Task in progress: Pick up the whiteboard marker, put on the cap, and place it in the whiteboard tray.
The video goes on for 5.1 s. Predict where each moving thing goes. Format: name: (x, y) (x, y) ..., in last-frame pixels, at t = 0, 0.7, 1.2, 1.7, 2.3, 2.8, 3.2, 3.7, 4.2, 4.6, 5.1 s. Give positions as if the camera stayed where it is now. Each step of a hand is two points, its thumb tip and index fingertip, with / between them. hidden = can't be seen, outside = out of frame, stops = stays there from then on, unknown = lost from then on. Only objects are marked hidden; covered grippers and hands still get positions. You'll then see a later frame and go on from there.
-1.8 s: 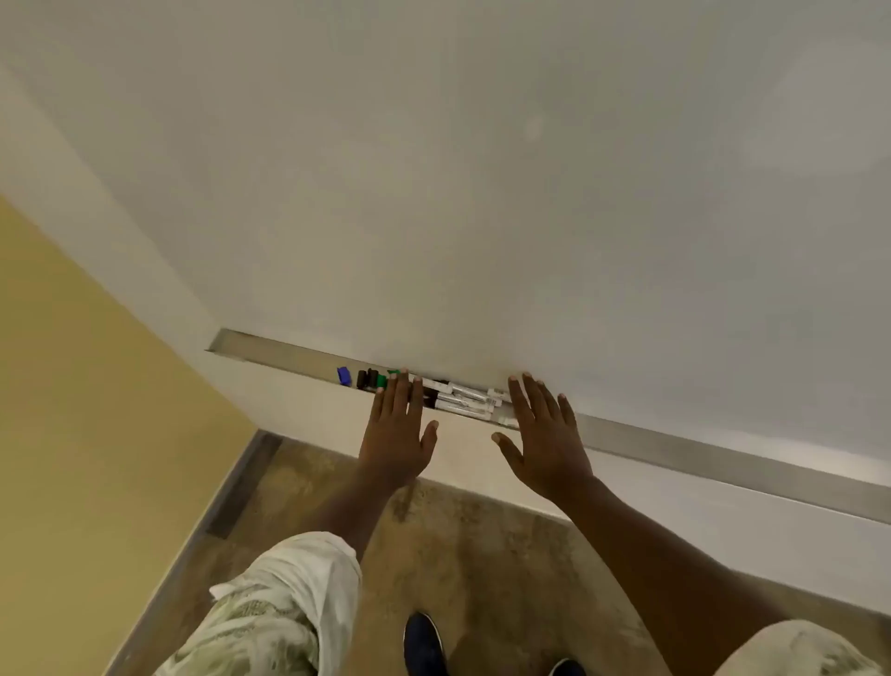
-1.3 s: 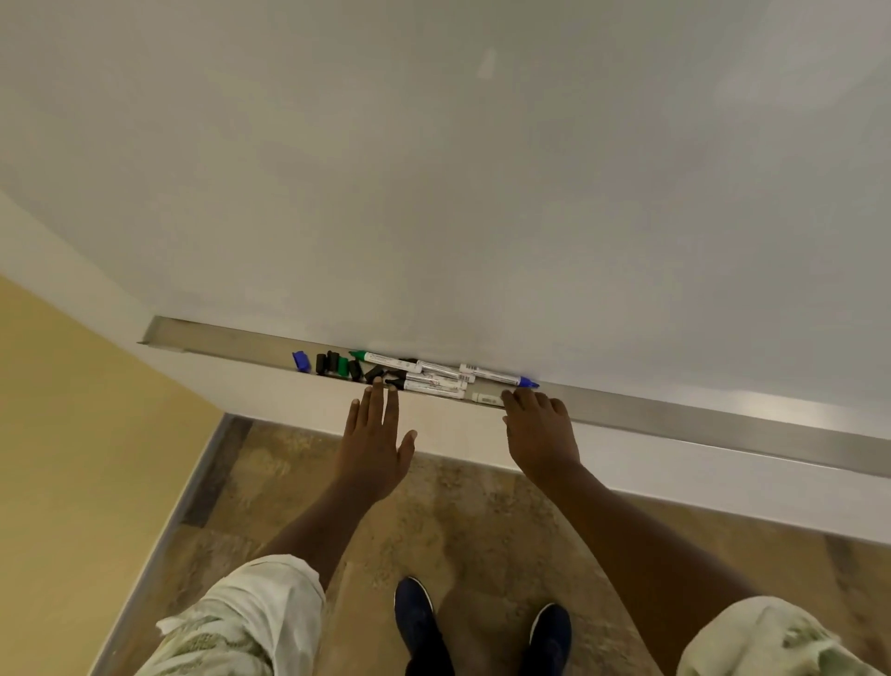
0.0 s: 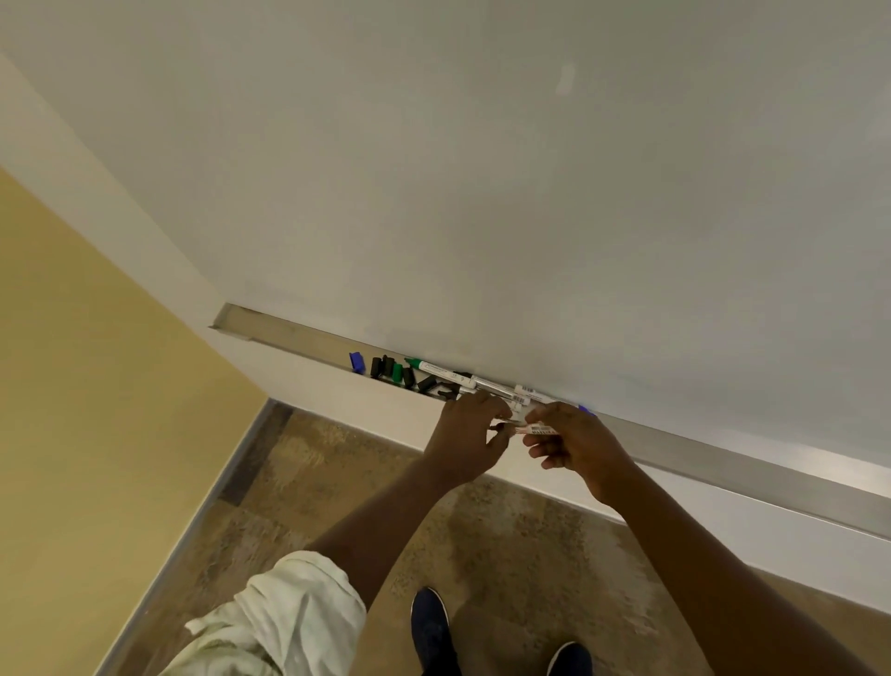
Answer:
black-tipped marker with red print: (528, 429) (527, 419) (510, 396) (523, 393) (514, 395) (500, 392) (506, 389) (555, 411) (724, 471) (753, 494) (786, 499)
black marker cap: (427, 383) (419, 378) (445, 376) (462, 369) (491, 379) (478, 370) (480, 365) (542, 391) (694, 459) (712, 476) (728, 481)
left hand: (507, 427)/(505, 418) (419, 381)/(413, 378) (440, 379)/(440, 371) (453, 372)/(459, 364) (475, 357)/(497, 367) (471, 349)/(557, 384) (475, 340)/(556, 378) (537, 379)/(549, 404) (548, 475)/(539, 420) (547, 479)/(541, 420) (554, 480)/(545, 421)
right hand: (534, 411)/(527, 420) (540, 427)/(530, 417) (523, 400)/(508, 386) (539, 402)/(523, 386) (523, 398)/(517, 399) (505, 395)/(501, 398) (505, 389)/(505, 387) (568, 416)/(563, 406) (733, 485)/(711, 457) (744, 512)/(735, 475) (719, 503)/(734, 465)

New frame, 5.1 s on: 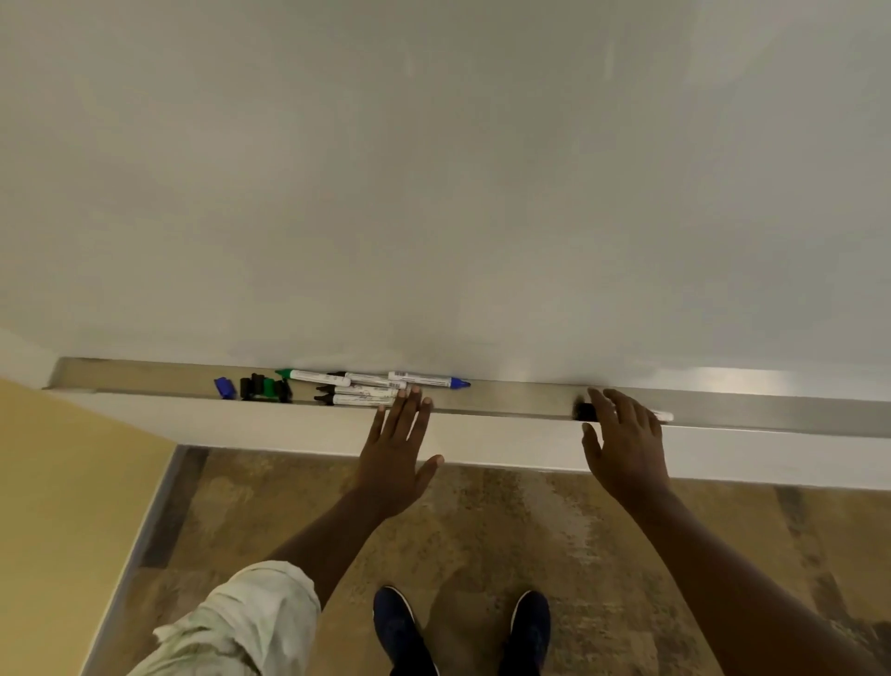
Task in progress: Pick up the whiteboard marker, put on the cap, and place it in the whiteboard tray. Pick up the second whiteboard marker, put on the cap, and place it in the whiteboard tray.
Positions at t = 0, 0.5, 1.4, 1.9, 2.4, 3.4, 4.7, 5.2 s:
black-tipped white marker: (361, 392) (361, 392) (342, 388) (348, 393) (344, 388) (341, 378) (410, 417) (531, 409)
black marker cap: (283, 390) (283, 390) hidden hidden (281, 387) (307, 362) (386, 408) (497, 406)
left hand: (439, 453)/(422, 399) (352, 450)/(328, 403) (278, 391)/(274, 388) (283, 391)/(279, 386) (285, 391)/(281, 383) (282, 347)/(309, 337) (368, 395)/(395, 409) (413, 428)/(411, 424)
right hand: (583, 433)/(589, 397) (413, 409)/(408, 396) (359, 404)/(359, 389) (363, 410)/(362, 391) (351, 395)/(351, 379) (341, 382)/(340, 376) (406, 416)/(400, 400) (527, 417)/(511, 397)

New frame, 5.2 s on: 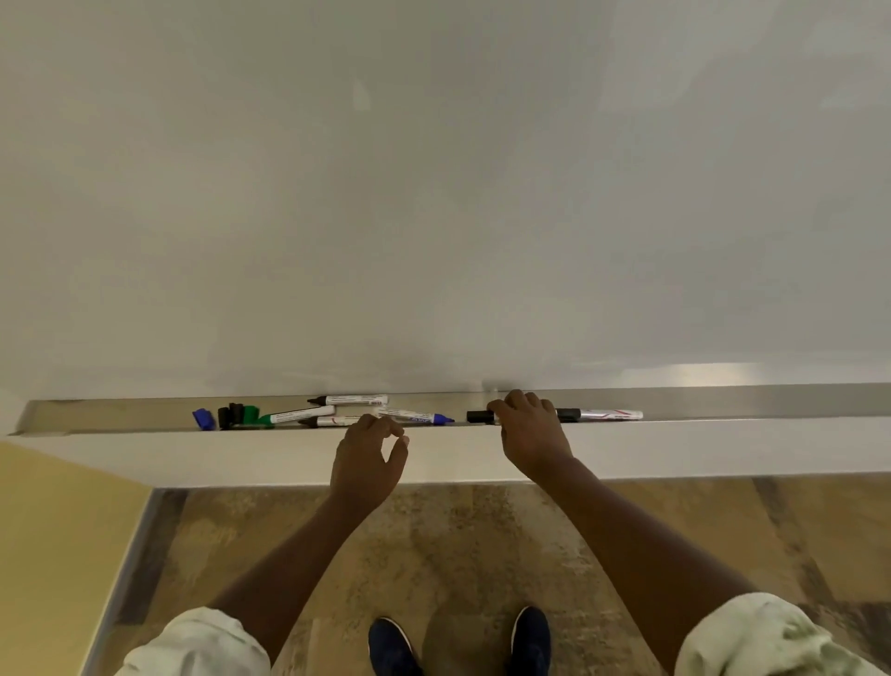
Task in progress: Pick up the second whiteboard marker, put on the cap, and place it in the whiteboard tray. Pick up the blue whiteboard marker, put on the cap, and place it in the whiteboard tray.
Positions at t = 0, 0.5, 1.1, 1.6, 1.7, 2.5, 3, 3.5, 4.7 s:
blue whiteboard marker: (414, 417) (414, 417) (414, 417) (414, 417) (414, 417) (407, 415) (401, 409) (345, 408) (309, 407)
blue marker cap: (203, 418) (203, 418) (203, 418) (203, 418) (203, 418) (203, 418) (203, 418) (198, 416) (266, 400)
left hand: (399, 443)/(397, 440) (383, 461)/(377, 455) (344, 479)/(338, 474) (354, 479)/(348, 475) (355, 480)/(349, 476) (328, 464)/(322, 461) (250, 443)/(246, 442) (193, 415)/(187, 419) (255, 408)/(258, 394)
right hand: (509, 425)/(493, 407) (526, 433)/(515, 414) (490, 406)/(494, 399) (541, 426)/(555, 415) (545, 427)/(559, 415) (418, 421)/(418, 402) (415, 414)/(415, 403) (354, 414)/(347, 399) (327, 419)/(315, 397)

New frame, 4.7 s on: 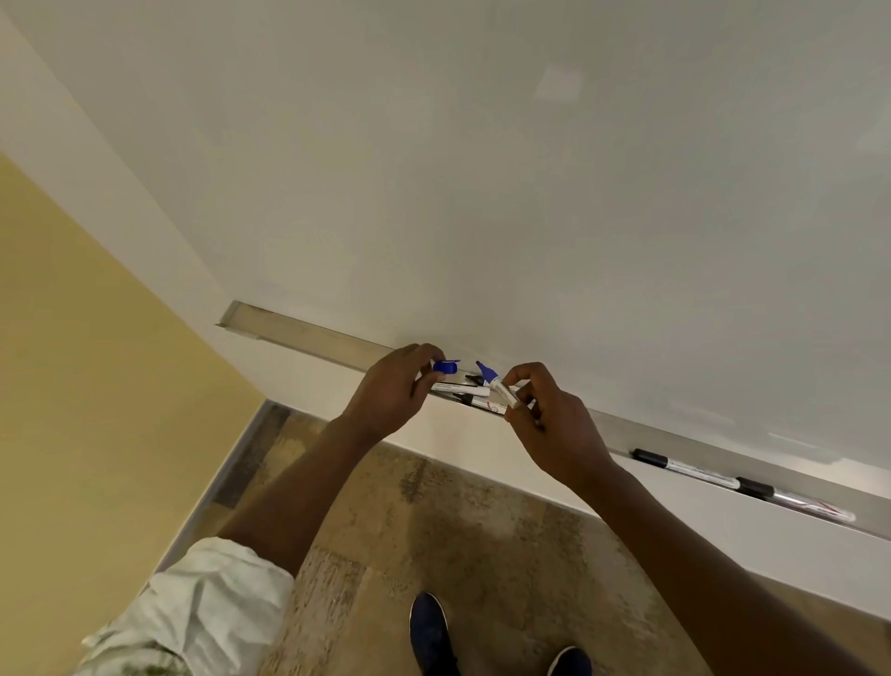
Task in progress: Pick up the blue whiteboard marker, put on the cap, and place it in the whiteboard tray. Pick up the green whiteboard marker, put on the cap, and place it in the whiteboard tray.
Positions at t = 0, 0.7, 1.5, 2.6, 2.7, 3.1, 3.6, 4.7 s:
blue whiteboard marker: (504, 390) (549, 402) (553, 413) (596, 437) stops
blue marker cap: (445, 367) (516, 379) (517, 385) (551, 426) (549, 425) (538, 419) (545, 422) (545, 422)
left hand: (436, 371)/(440, 359) (501, 374)/(508, 364) (517, 360)/(578, 413) (468, 445)/(480, 464) (467, 444)/(478, 463) (455, 432)/(467, 447) (409, 394)/(411, 403) (405, 377)/(403, 368)
right hand: (511, 407)/(509, 382) (551, 406)/(546, 395) (538, 413)/(529, 416) (574, 437)/(569, 423) (571, 436)/(567, 422) (546, 422)/(542, 410) (473, 398)/(465, 388) (459, 389)/(459, 373)

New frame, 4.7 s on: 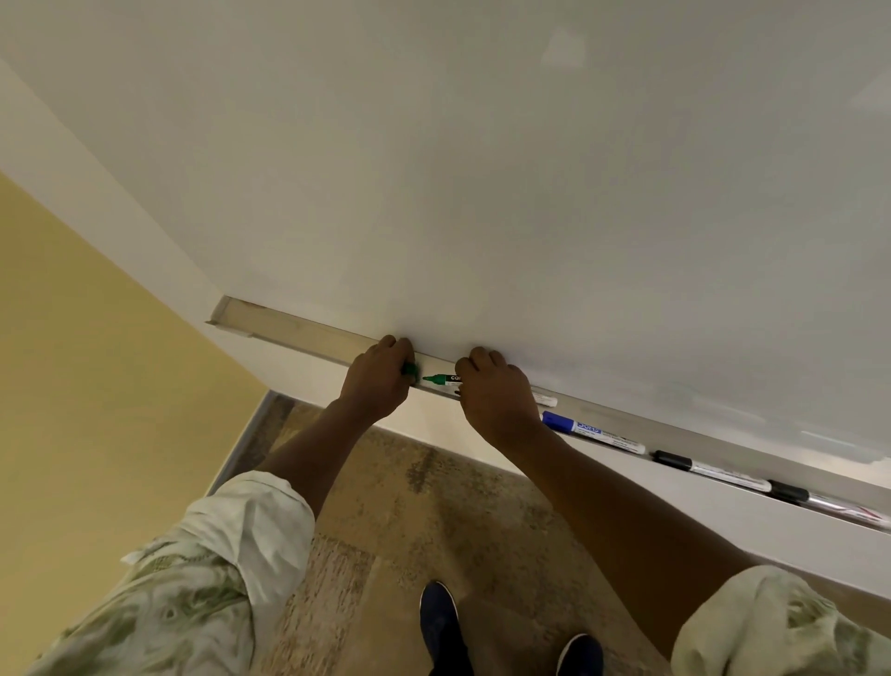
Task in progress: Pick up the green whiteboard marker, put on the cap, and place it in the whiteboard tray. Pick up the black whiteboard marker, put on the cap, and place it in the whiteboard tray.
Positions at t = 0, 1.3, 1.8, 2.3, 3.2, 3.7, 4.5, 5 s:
green whiteboard marker: (457, 381) (665, 441) (669, 450) (651, 428) (633, 434) stops
black-tipped marker with blue print: (540, 399) (540, 399) (540, 399) (540, 399) (540, 399) (533, 408) (471, 379) (474, 379)
green marker cap: (409, 369) (583, 395) (575, 390) (595, 392) (576, 416) stops
left hand: (408, 376)/(407, 367) (549, 364)/(583, 365) (575, 357)/(668, 412) (537, 374)/(574, 415) (500, 455)/(477, 401) (462, 448)/(434, 402) (388, 365)/(379, 360) (381, 365)/(381, 358)
right hand: (467, 389)/(467, 372) (614, 414)/(602, 415) (596, 422)/(582, 406) (613, 415)/(603, 407) (604, 439)/(598, 416) (552, 413)/(537, 404) (484, 389)/(480, 376) (481, 384)/(484, 372)

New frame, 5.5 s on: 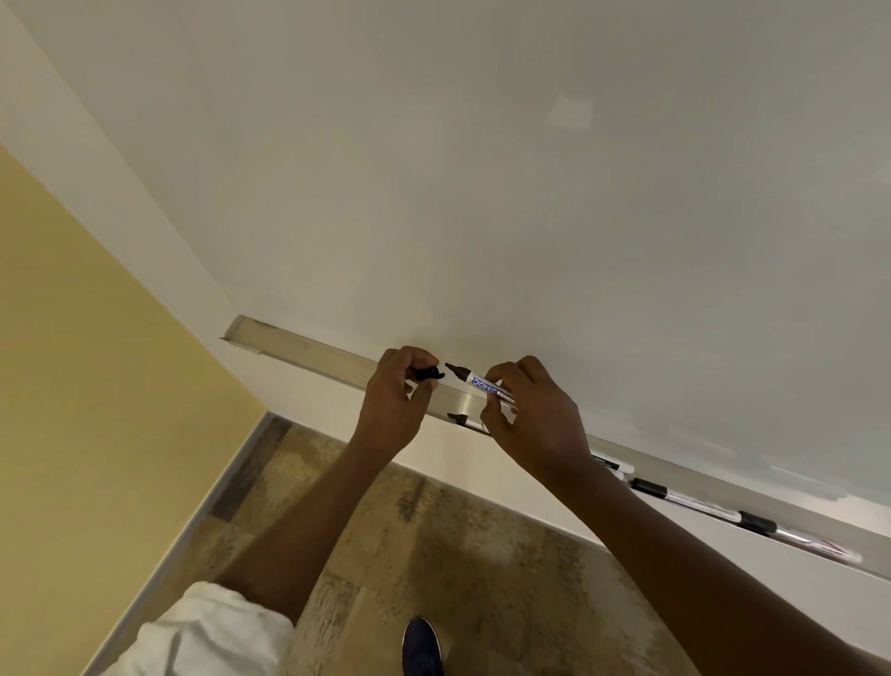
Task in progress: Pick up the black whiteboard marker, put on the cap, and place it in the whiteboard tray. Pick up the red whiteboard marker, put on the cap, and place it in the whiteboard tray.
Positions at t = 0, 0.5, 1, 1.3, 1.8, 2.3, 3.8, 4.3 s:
black-tipped marker with blue print: (486, 386) (523, 397) (548, 397) (540, 391) (518, 399) (606, 447) (726, 507) (706, 498)
black marker cap: (426, 372) (478, 378) (499, 371) (490, 367) (477, 380) (570, 436) hidden (655, 478)
left hand: (427, 379)/(431, 363) (466, 381)/(481, 365) (468, 347)/(531, 362) (477, 341)/(563, 353) (465, 356)/(534, 373) (519, 461)/(497, 420) (489, 474)/(465, 421) (393, 393)/(379, 390)
right hand: (493, 400)/(490, 382) (519, 404)/(517, 385) (528, 393)/(525, 384) (522, 388)/(514, 372) (505, 398)/(496, 373) (597, 448)/(593, 434) (627, 474)/(625, 452) (499, 444)/(497, 428)

